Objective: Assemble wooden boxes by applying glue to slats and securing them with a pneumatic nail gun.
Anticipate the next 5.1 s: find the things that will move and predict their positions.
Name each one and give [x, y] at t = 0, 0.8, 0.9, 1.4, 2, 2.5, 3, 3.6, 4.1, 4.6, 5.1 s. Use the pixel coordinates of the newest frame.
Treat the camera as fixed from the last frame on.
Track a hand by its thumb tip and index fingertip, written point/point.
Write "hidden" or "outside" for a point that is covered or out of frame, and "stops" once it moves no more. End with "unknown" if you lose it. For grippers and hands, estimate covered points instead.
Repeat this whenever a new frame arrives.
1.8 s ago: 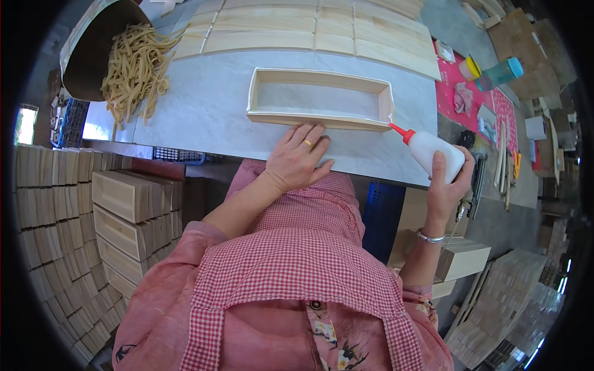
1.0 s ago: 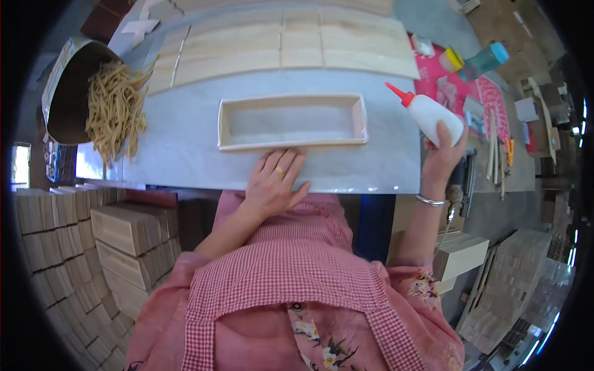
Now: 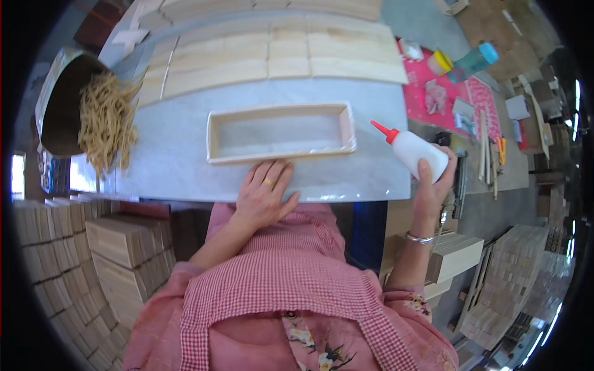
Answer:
white glue bottle with red nozzle: [418, 154] [425, 81] stops
thin rectangular wooden panel: hidden hidden hidden [460, 253] [481, 252] [259, 159] [259, 124] [268, 132] [266, 134] [280, 134] [280, 132]
left hand: [296, 191]/[291, 165] [279, 191]/[278, 162] [279, 190]/[279, 162] [284, 187]/[283, 163] [286, 188]/[284, 167] [224, 176]/[236, 172] [202, 164]/[200, 154] [211, 163]/[208, 156] [209, 163]/[206, 157] [207, 162]/[202, 157] [202, 165]/[200, 158]
right hand: [421, 160]/[435, 147] [434, 86]/[437, 90] [463, 149]/[460, 158] [455, 245]/[452, 262] [464, 246]/[469, 259] [325, 197]/[310, 139] [323, 146]/[304, 99] [328, 151]/[314, 109] [324, 151]/[311, 111] [361, 158]/[362, 152] [356, 158]/[355, 157]

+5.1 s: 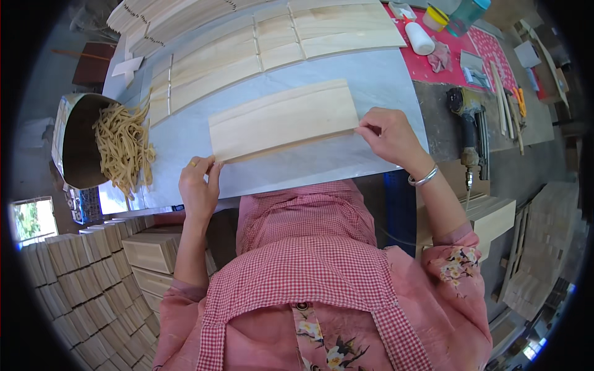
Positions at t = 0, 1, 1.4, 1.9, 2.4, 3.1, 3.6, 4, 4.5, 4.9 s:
left hand: [218, 166]/[214, 159] [317, 142]/[306, 118] [319, 143]/[309, 118] [323, 141]/[311, 118] [331, 135]/[318, 113] [217, 144]/[216, 142] [216, 145]/[213, 141] [300, 131]/[290, 98] [335, 133]/[328, 102] [334, 132]/[326, 105]
right hand: [365, 129]/[364, 128] [355, 123]/[359, 125] [346, 93]/[347, 96] [343, 96]/[348, 101] [347, 95]/[351, 98] [349, 93]/[352, 93] [351, 93]/[352, 94] [369, 131]/[368, 127] [366, 135]/[365, 134] [400, 126]/[404, 114]

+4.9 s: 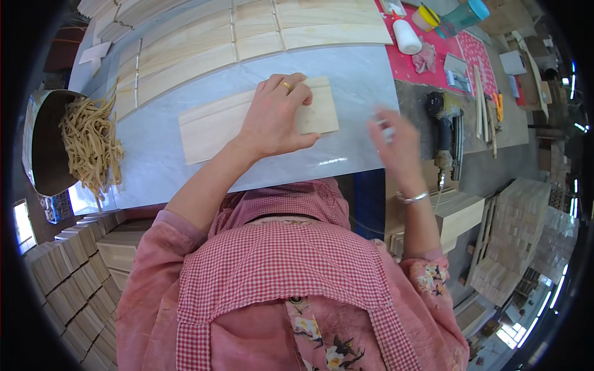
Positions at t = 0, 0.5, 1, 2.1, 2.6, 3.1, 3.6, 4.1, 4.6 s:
rectangular wooden box frame: [259, 122] [259, 122] [259, 122] [259, 122] [259, 122] [259, 122] [259, 122] [291, 106] [290, 105]
thin rectangular wooden panel: [259, 119] [256, 118] [256, 118] [258, 120] [259, 123] [260, 122] [254, 120] [293, 103] [296, 101]
yellow and black pneumatic nail gun: [445, 127] [453, 114] [402, 150] [387, 126] [382, 111] [371, 77] [389, 83] [390, 130] [383, 131]
left hand: [310, 131]/[304, 104] [319, 127]/[313, 96] [320, 125]/[313, 93] [319, 127]/[314, 96] [320, 129]/[314, 97] [321, 127]/[316, 94] [276, 148]/[268, 106] [261, 137]/[253, 115] [266, 138]/[256, 116]
right hand: [378, 128]/[383, 116] [445, 129]/[455, 127] [395, 164]/[403, 162] [377, 141]/[386, 139] [379, 131]/[388, 129] [371, 97]/[382, 97] [385, 105]/[394, 105] [386, 147]/[394, 147] [376, 148]/[386, 151]

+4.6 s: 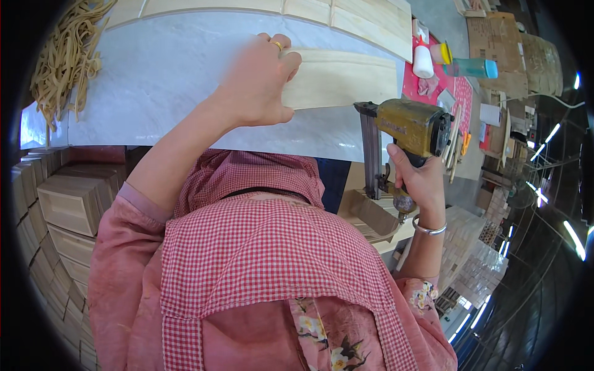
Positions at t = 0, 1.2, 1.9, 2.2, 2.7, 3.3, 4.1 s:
rectangular wooden box frame: [330, 80] [294, 84] [281, 77] [266, 71] [266, 71] [266, 71] [314, 76]
thin rectangular wooden panel: [334, 78] [317, 78] [313, 73] [293, 79] [293, 79] [293, 79] [319, 81]
yellow and black pneumatic nail gun: [406, 135] [359, 142] [365, 128] [355, 112] [371, 73] [362, 67] [402, 78]
left hand: [282, 101]/[285, 75] [267, 110]/[257, 80] [266, 108]/[260, 65] [251, 110]/[239, 86] [233, 107]/[216, 95] [229, 109]/[215, 97] [316, 107]/[317, 77]
right hand: [392, 147]/[395, 151] [328, 166]/[339, 152] [324, 156]/[342, 128] [319, 136]/[334, 110] [338, 96]/[355, 80] [339, 81]/[353, 78] [392, 86]/[398, 89]

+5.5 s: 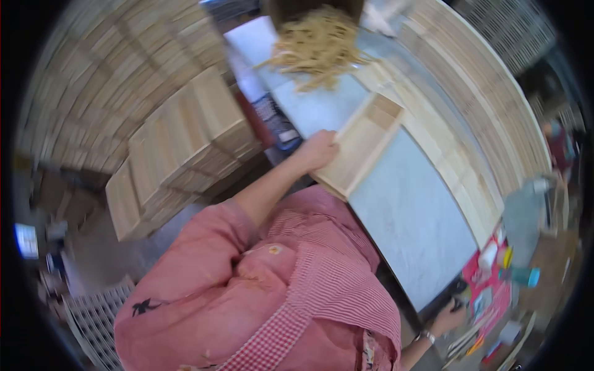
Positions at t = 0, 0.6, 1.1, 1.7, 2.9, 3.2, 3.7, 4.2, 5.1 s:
rectangular wooden box frame: [360, 146] [115, 149] [141, 178] [142, 171] hidden hidden hidden hidden hidden
thin rectangular wooden panel: [358, 148] [116, 151] [142, 180] hidden hidden hidden hidden hidden hidden
yellow and black pneumatic nail gun: [447, 299] hidden hidden [461, 308] stops
long grooved folding wooden strip: [425, 130] [425, 130] [425, 130] [425, 130] [437, 176] [433, 175] [434, 172] [432, 172] [429, 180]
short flat wooden slat: hidden hidden hidden [474, 220] [446, 250] [443, 260] [445, 278] stops
left hand: [337, 148]/[335, 146] [112, 170]/[112, 166] [137, 194]/[137, 193] [134, 170]/[134, 172] [385, 138]/[388, 137] [383, 137]/[391, 136] [382, 129]/[390, 130] [381, 130]/[390, 126] [397, 141]/[397, 131]
right hand: [454, 306]/[463, 306] [429, 228]/[443, 221] [406, 216]/[418, 205] [440, 226]/[452, 216] [452, 253]/[459, 241] [448, 262]/[454, 255] [457, 251]/[461, 248] [462, 214]/[461, 210] [459, 258]/[467, 271]

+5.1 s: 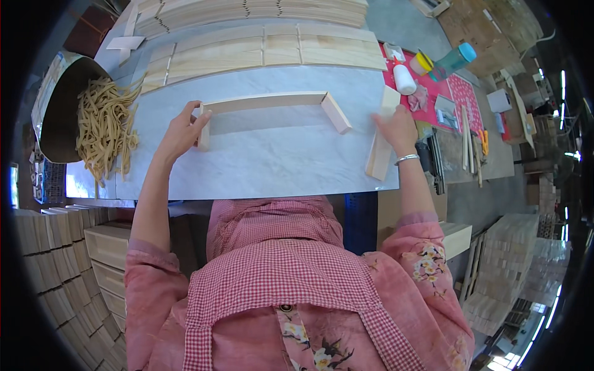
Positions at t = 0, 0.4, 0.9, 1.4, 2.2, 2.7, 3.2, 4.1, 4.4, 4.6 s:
short flat wooden slat: [383, 134] [390, 134] [401, 141] [408, 159] [406, 150] [399, 166] [390, 173] [376, 161] stops
left hand: [207, 114]/[202, 105] [200, 112]/[203, 108] [195, 116]/[201, 113] [198, 116]/[203, 111] [198, 121]/[202, 116] [199, 124]/[203, 118] [194, 126]/[199, 119] [185, 133]/[190, 126] [182, 135]/[187, 132] [186, 141]/[186, 134]
right hand: [375, 109]/[396, 107] [388, 119]/[400, 115] [417, 125]/[416, 106] [424, 157]/[423, 139] [415, 164]/[409, 150] [390, 162]/[409, 152] [380, 167]/[398, 157] [383, 149]/[390, 147] stops

